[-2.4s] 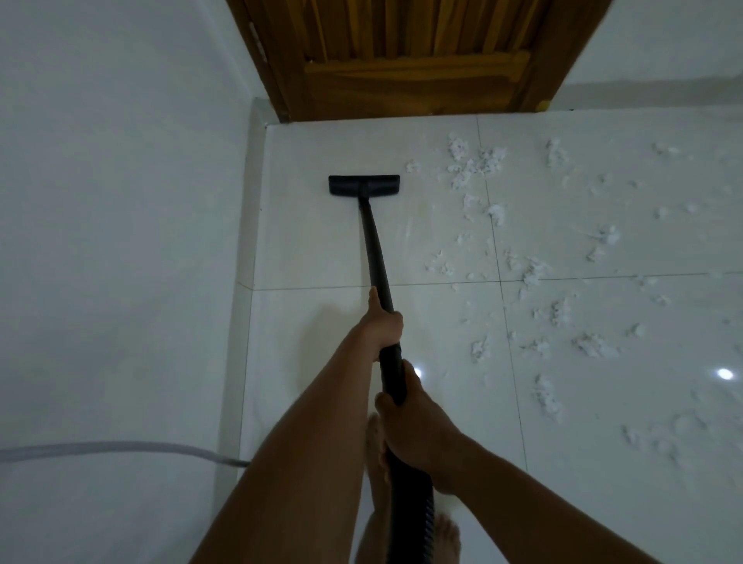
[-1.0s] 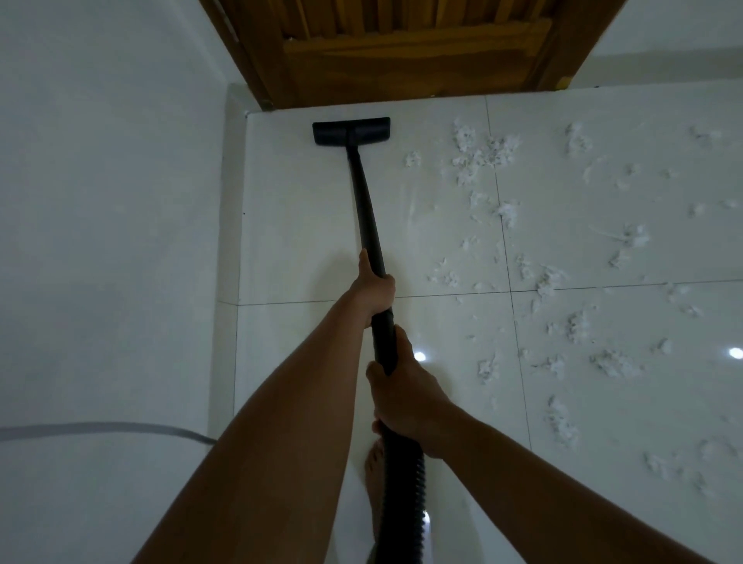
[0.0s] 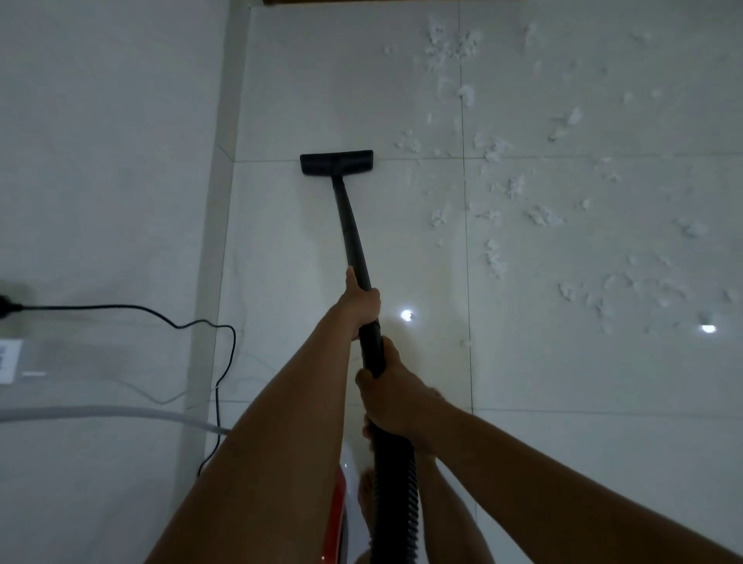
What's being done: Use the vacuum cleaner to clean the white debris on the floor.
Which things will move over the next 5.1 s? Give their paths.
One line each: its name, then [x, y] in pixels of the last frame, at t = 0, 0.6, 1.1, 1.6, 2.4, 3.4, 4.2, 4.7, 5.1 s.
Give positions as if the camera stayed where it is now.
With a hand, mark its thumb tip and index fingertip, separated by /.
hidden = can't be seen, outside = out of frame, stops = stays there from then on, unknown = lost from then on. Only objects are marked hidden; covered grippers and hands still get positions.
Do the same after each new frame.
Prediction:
black vacuum wand with floor nozzle and hose: [358, 262] [346, 370] [364, 452] [403, 548] [412, 475] [403, 515] [399, 559] [403, 431] [399, 373]
left hand: [374, 294]/[349, 267] [363, 396]/[339, 361] [384, 469]/[355, 425] [420, 559]/[386, 497] [427, 498]/[397, 445] [421, 527]/[388, 469] outside/[385, 507] [420, 455]/[392, 405] [416, 400]/[390, 356]
right hand: [360, 372]/[374, 330] [341, 511]/[362, 453] outside/[381, 548] outside outside outside outside outside/[414, 525] [399, 514]/[412, 460]

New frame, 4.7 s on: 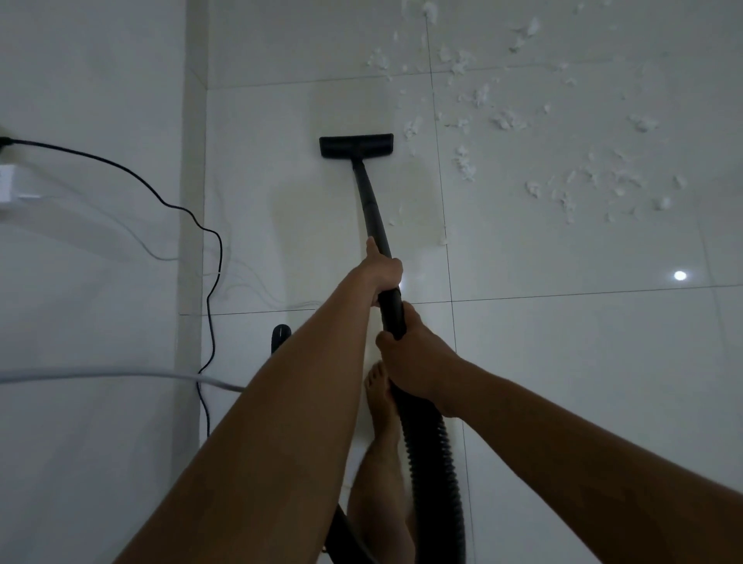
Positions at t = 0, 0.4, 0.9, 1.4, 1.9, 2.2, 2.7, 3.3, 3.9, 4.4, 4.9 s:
black vacuum wand with floor nozzle and hose: [376, 233] [371, 189] [364, 174] [364, 175] [355, 166] [350, 163] [362, 160] [386, 111] [385, 72] [363, 19] outside
left hand: [395, 268]/[369, 238] [389, 226]/[365, 199] [383, 214]/[360, 188] [382, 216]/[357, 191] [372, 203]/[351, 183] [369, 197]/[348, 178] [379, 197]/[358, 176] [399, 149]/[375, 133] [398, 112]/[374, 97] [378, 64]/[356, 51] [361, 30]/[342, 17]
right hand: [380, 334]/[390, 300] [374, 279]/[385, 252] [364, 265]/[377, 239] [360, 269]/[378, 239] [346, 254]/[368, 230] [342, 253]/[363, 228] [353, 254]/[372, 226] [389, 190]/[403, 168] [390, 141]/[403, 124] [364, 80]/[377, 70] [341, 39]/[355, 35]

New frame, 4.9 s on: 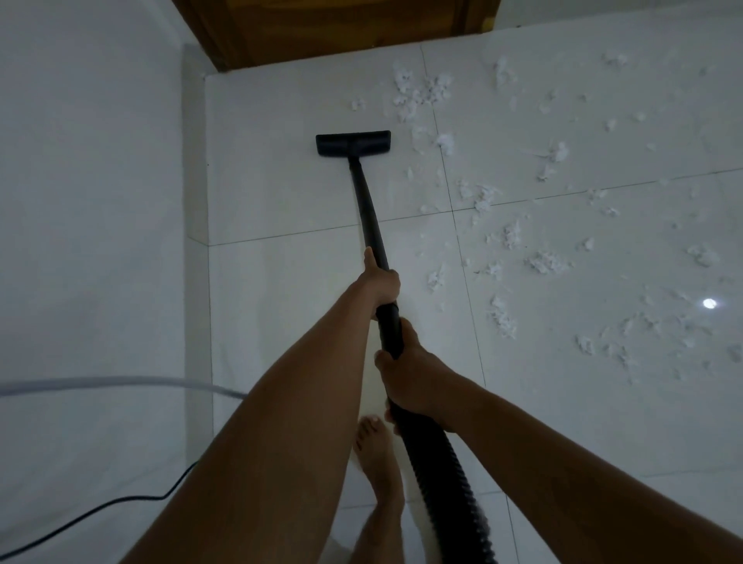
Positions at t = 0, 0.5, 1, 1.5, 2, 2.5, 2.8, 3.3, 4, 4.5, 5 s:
black vacuum wand with floor nozzle and hose: [374, 240] [381, 228] [350, 173] [341, 138] [355, 156] [359, 130] [353, 109] [349, 85] [343, 72] [339, 85] [341, 94]
left hand: [390, 275]/[365, 248] [398, 266]/[371, 235] [368, 216]/[347, 193] [359, 179]/[339, 159] [376, 196]/[352, 176] [378, 170]/[354, 153] [371, 152]/[350, 134] [367, 128]/[346, 111] [360, 115]/[340, 99] [353, 115]/[335, 109] [356, 124]/[338, 114]
right hand: [378, 353]/[391, 317] [392, 335]/[397, 302] [347, 271]/[361, 240] [334, 226]/[352, 203] [358, 252]/[368, 223] [357, 221]/[371, 196] [351, 196]/[369, 169] [348, 165]/[366, 140] [337, 137]/[346, 113] [336, 141]/[343, 126] [327, 158]/[354, 141]

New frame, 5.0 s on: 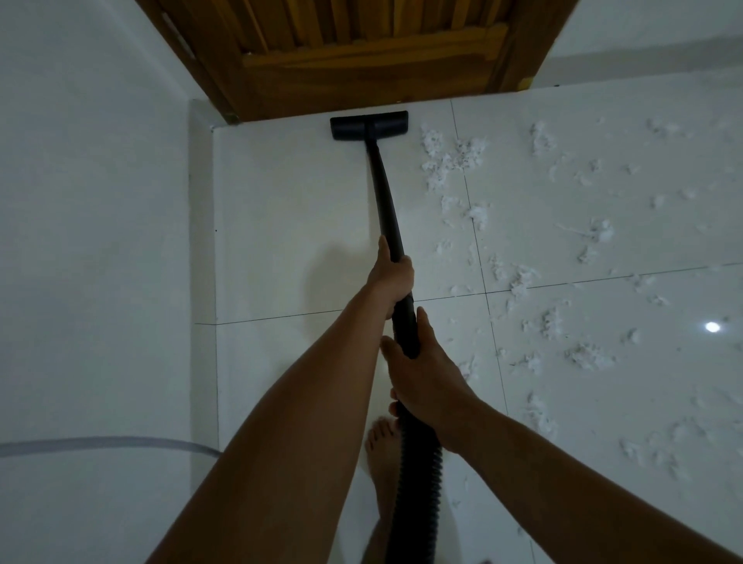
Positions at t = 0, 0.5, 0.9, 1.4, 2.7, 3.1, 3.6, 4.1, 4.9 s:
black vacuum wand with floor nozzle and hose: [391, 233] [393, 236] [395, 233] [399, 246] [474, 510] outside outside outside outside
left hand: [404, 256]/[380, 234] [409, 266]/[380, 240] [412, 264]/[386, 235] [418, 287]/[389, 249] [479, 522]/[439, 458] outside outside outside outside
right hand: [383, 339]/[410, 301] [392, 347]/[409, 305] [400, 344]/[411, 304] [411, 374]/[417, 327] outside outside outside outside unknown

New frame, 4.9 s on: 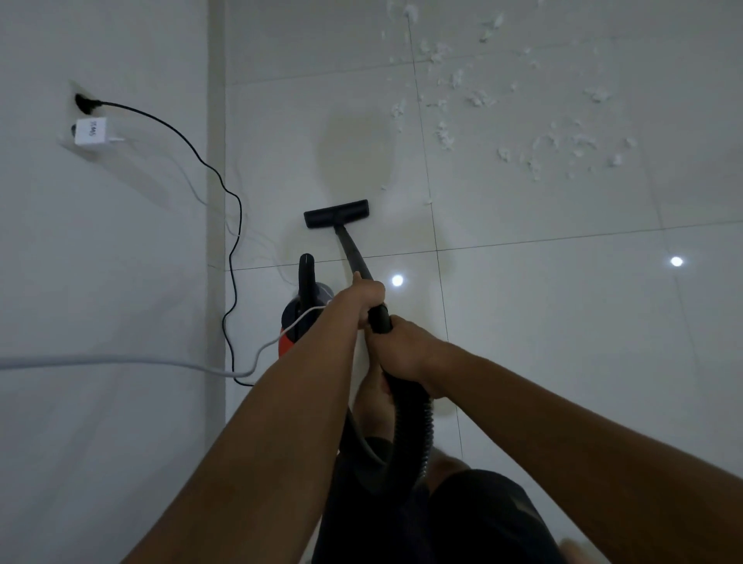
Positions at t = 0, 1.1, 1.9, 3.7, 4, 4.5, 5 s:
black vacuum wand with floor nozzle and hose: [359, 267] [404, 288] [408, 330] [435, 339] [436, 325] [436, 292] [440, 296]
left hand: [377, 294]/[354, 271] [413, 313]/[388, 288] [412, 348]/[397, 315] [441, 368]/[419, 334] [445, 358]/[424, 324] [446, 323]/[423, 296] [449, 325]/[427, 298]
right hand: [372, 346]/[369, 346] [408, 376]/[401, 384] [387, 435]/[387, 423] [433, 457]/[443, 423] [437, 428]/[441, 391] [439, 384]/[448, 356] [444, 379]/[453, 356]

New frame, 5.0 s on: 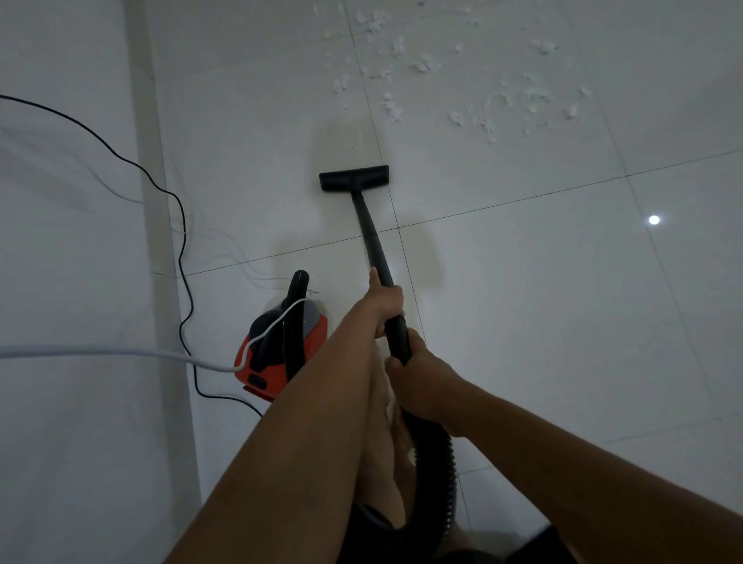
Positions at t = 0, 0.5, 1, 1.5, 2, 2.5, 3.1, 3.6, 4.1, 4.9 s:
black vacuum wand with floor nozzle and hose: [378, 262] [374, 248] [362, 199] [349, 152] [339, 127] [336, 123] [332, 74] [332, 52] [331, 29] outside
left hand: [396, 295]/[372, 269] [392, 281]/[369, 257] [380, 235]/[359, 213] [366, 189]/[345, 170] [357, 163]/[336, 146] [356, 160]/[333, 143] [351, 112]/[332, 98] [350, 92]/[331, 79] [348, 67]/[329, 56] [342, 39]/[323, 28]
right hand: [384, 352]/[398, 326] [380, 337]/[392, 313] [372, 279]/[381, 252] [354, 220]/[366, 201] [342, 194]/[356, 178] [340, 191]/[352, 178] [337, 135]/[348, 126] [340, 109]/[350, 101] [340, 82]/[351, 73] [326, 35]/[337, 34]

